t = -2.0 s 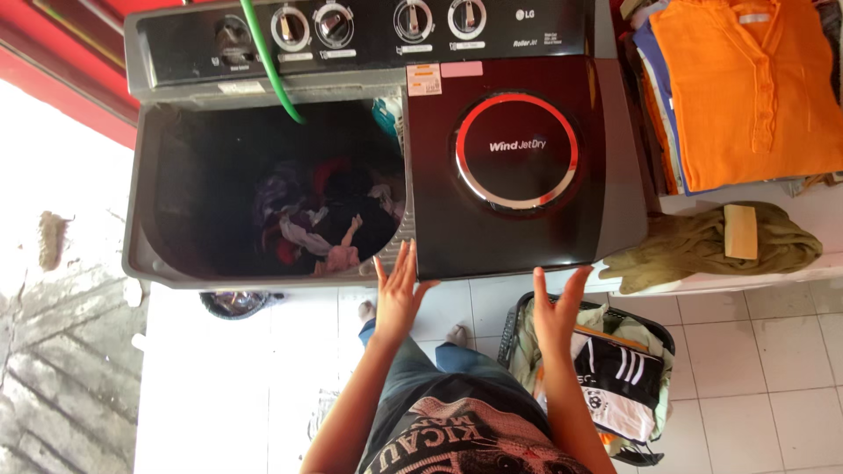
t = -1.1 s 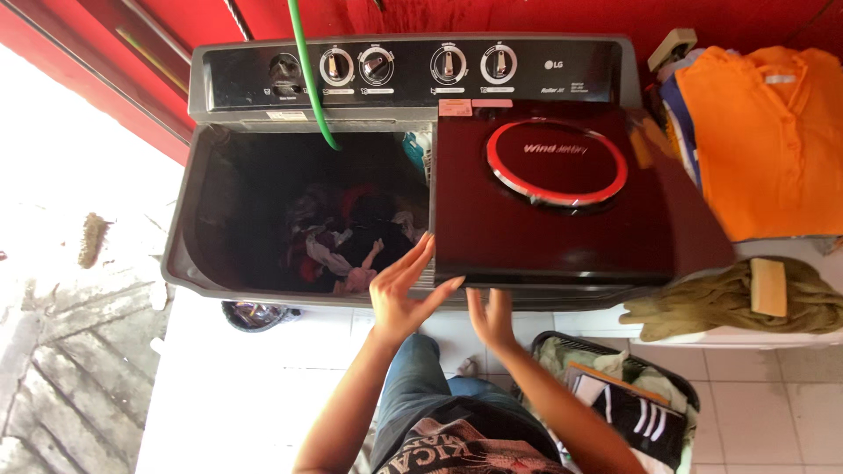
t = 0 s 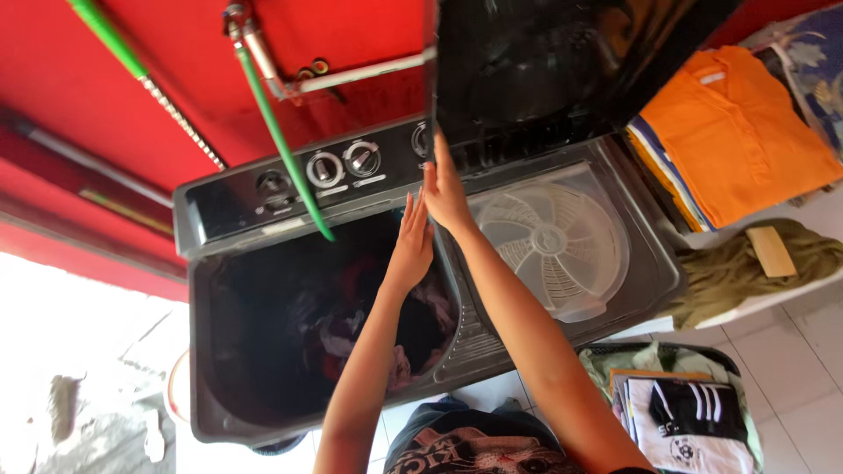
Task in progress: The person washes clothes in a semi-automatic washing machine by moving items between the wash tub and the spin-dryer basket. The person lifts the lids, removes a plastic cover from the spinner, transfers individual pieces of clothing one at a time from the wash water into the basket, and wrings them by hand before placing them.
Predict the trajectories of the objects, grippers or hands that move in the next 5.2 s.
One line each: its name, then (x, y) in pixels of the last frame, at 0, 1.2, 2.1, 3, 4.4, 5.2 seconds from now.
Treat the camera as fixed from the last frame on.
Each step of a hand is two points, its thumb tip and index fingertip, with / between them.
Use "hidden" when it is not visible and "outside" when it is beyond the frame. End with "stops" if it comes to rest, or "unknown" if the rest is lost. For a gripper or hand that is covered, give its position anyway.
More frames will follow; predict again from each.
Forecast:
translucent fan-patterned inner lid: (548, 241) (545, 230) (546, 116) (530, 128) stops
round perforated plastic cover: hidden hidden (549, 230) (514, 281) (534, 249) (576, 210)
left hand: (428, 226)/(426, 192) (498, 270)/(493, 244) (487, 243)/(479, 217) (487, 240)/(479, 209) (499, 229)/(484, 208) (503, 220)/(493, 214)
right hand: (425, 164)/(436, 127) (581, 303)/(576, 276) (588, 115)/(600, 83) (497, 272)/(479, 259) (529, 256)/(527, 243) (579, 235)/(586, 214)

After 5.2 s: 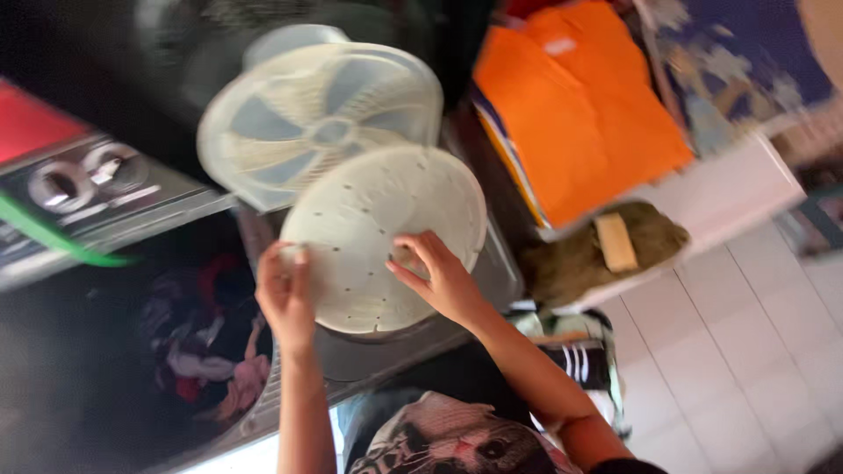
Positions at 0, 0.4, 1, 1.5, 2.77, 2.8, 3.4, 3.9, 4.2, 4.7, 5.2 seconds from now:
round perforated plastic cover: (385, 240) (506, 255) (646, 311) (632, 285) (605, 249) stops
light blue garment: (195, 362) (195, 362) (195, 362) (195, 362) (195, 362) (195, 362) (195, 362) (195, 362) (215, 353) (242, 340) (228, 353)
left hand: (308, 255)/(299, 246) (416, 236)/(414, 224) (563, 294)/(553, 261) (585, 310)/(591, 275) (544, 294)/(544, 252) (537, 293)/(535, 253) (418, 426)/(429, 411) outside (33, 409)/(20, 393) (124, 383)/(88, 360) (181, 380)/(164, 362)
right hand: (392, 268)/(398, 243) (554, 296)/(604, 277) (712, 352)/(766, 351) (680, 325)/(725, 319) (558, 265)/(582, 237) (553, 262)/(574, 234) (324, 332)/(306, 317) (166, 395)/(156, 380) (182, 339)/(175, 325) (258, 348)/(253, 337) (256, 342)/(255, 338)

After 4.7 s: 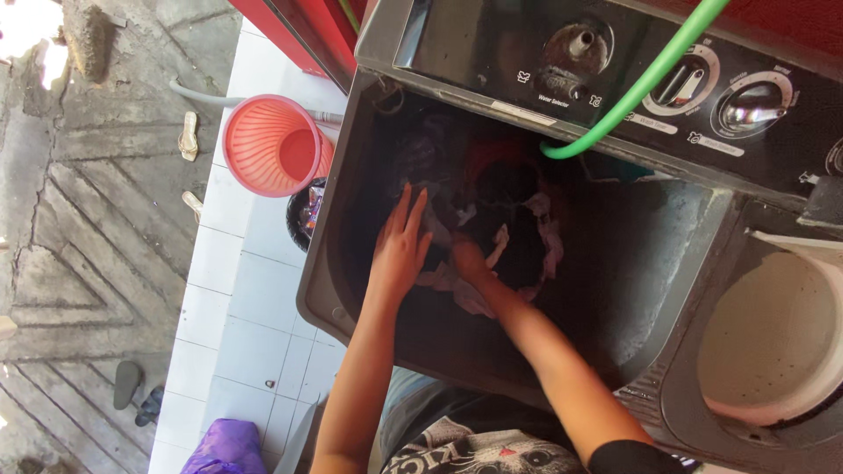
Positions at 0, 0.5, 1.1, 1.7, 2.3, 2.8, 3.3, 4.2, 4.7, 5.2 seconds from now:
light blue garment: (445, 224) (487, 262) (681, 344) (728, 320) (565, 313) (591, 315) (590, 305) (664, 312) (656, 327) (590, 280)
left hand: (429, 235)/(423, 190) (425, 246)/(421, 214) (546, 325)/(574, 275) (666, 310)/(652, 292) (567, 330)/(560, 298) (565, 274)/(570, 269) (633, 258)/(619, 245) (665, 331)/(706, 297) (637, 371)/(649, 310) (584, 306)/(583, 298)
right hand: (452, 243)/(453, 228) (522, 276)/(510, 264) (798, 393)/(804, 365) outside (568, 306)/(601, 235) (646, 311)/(655, 262) (649, 285)/(649, 265) (645, 259)/(688, 228) (676, 285)/(677, 274) (596, 241)/(598, 253)

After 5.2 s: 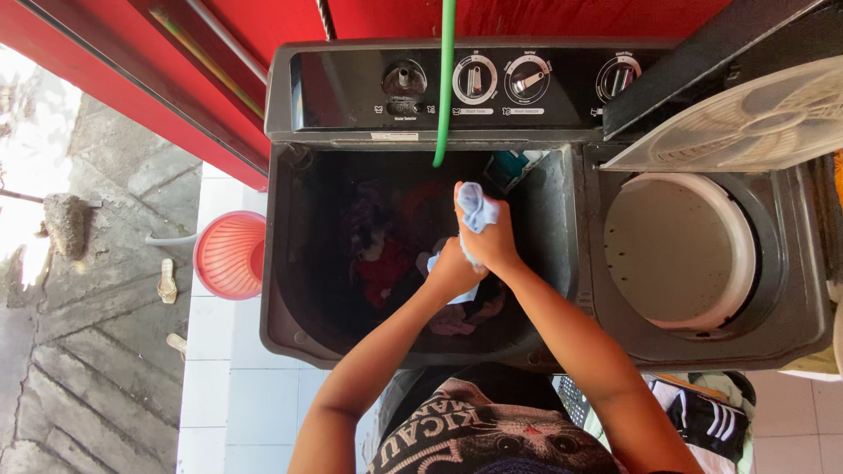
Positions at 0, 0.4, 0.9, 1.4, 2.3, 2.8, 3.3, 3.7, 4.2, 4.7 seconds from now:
light blue garment: (470, 234) (448, 234) (402, 201) (427, 214) (405, 232) (407, 236) (405, 217) (414, 220) (436, 200) (693, 231)
left hand: (486, 261)/(484, 256) (480, 249)/(479, 228) (449, 207)/(453, 208) (418, 248)/(435, 203) (425, 203)/(430, 213) (439, 213)/(431, 227) (432, 199)/(426, 221) (430, 183)/(428, 209) (486, 198)/(468, 214) (743, 357)/(751, 336)
right hand: (454, 202)/(462, 211) (428, 252)/(439, 184) (425, 244)/(435, 228) (424, 237)/(426, 230) (436, 287)/(453, 197) (417, 252)/(424, 234) (426, 265)/(432, 219) (433, 247)/(435, 231) (495, 258)/(494, 219) (820, 202)/(728, 184)

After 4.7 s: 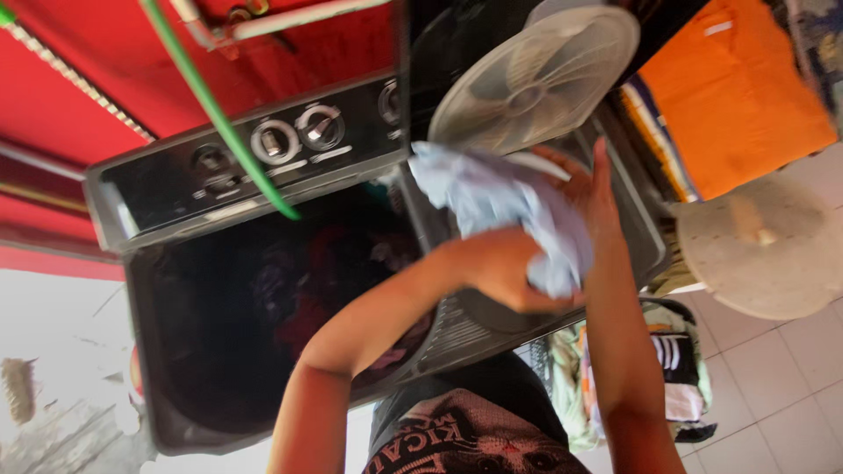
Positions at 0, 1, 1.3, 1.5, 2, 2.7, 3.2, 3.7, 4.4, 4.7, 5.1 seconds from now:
light blue garment: (507, 211) (515, 205) (520, 213) (533, 200) (565, 183) (530, 192) (540, 194) (500, 233) (500, 233) (500, 233) hidden
left hand: (560, 313)/(569, 290) (517, 195)/(514, 184) (557, 212)/(537, 162) (563, 208)/(536, 160) (486, 178)/(506, 152) (457, 161)/(466, 146) (473, 149)/(473, 136) (503, 220)/(488, 197) (348, 274)/(340, 259) (266, 293)/(257, 279) (302, 299)/(285, 280)
right hand: (597, 150)/(534, 156) (564, 227)/(560, 194) (560, 212)/(562, 195) (566, 199)/(571, 178) (660, 169)/(674, 131) (638, 177)/(638, 141) (631, 176)/(631, 142) (567, 224)/(567, 201) (406, 245)/(396, 238) (326, 274)/(318, 255) (369, 291)/(363, 276)

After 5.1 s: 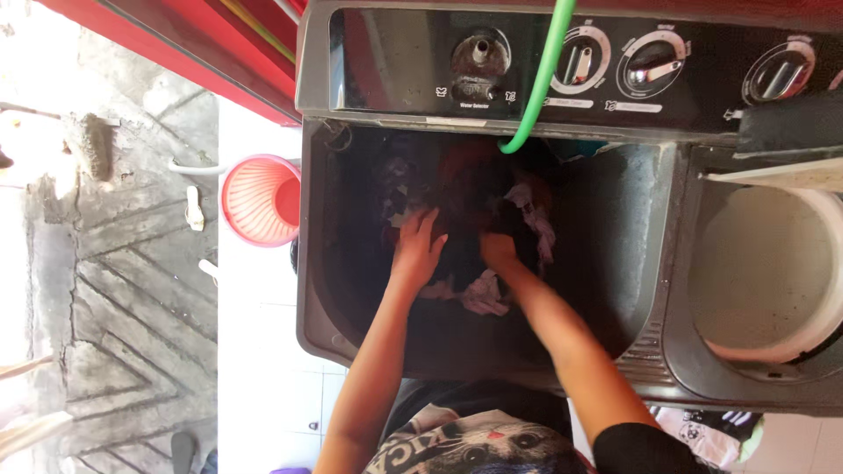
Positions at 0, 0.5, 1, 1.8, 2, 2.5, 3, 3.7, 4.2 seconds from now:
dark navy garment: (477, 248) (499, 258) (724, 283) (534, 256) (488, 253) (490, 230) (580, 255) (563, 248) (547, 242)
left hand: (443, 237)/(433, 207) (443, 243)/(445, 202) (527, 316)/(535, 240) (562, 301)/(597, 246) (522, 276)/(505, 237) (417, 237)/(385, 199) (525, 297)/(497, 225) (438, 245)/(458, 218) (459, 257)/(448, 233)
right hand: (483, 239)/(482, 218) (511, 279)/(511, 249) (841, 385)/outside (575, 306)/(555, 295) (593, 250)/(616, 214) (591, 249)/(605, 221) (659, 264)/(654, 245) (703, 290)/(730, 241) (677, 289)/(710, 272)

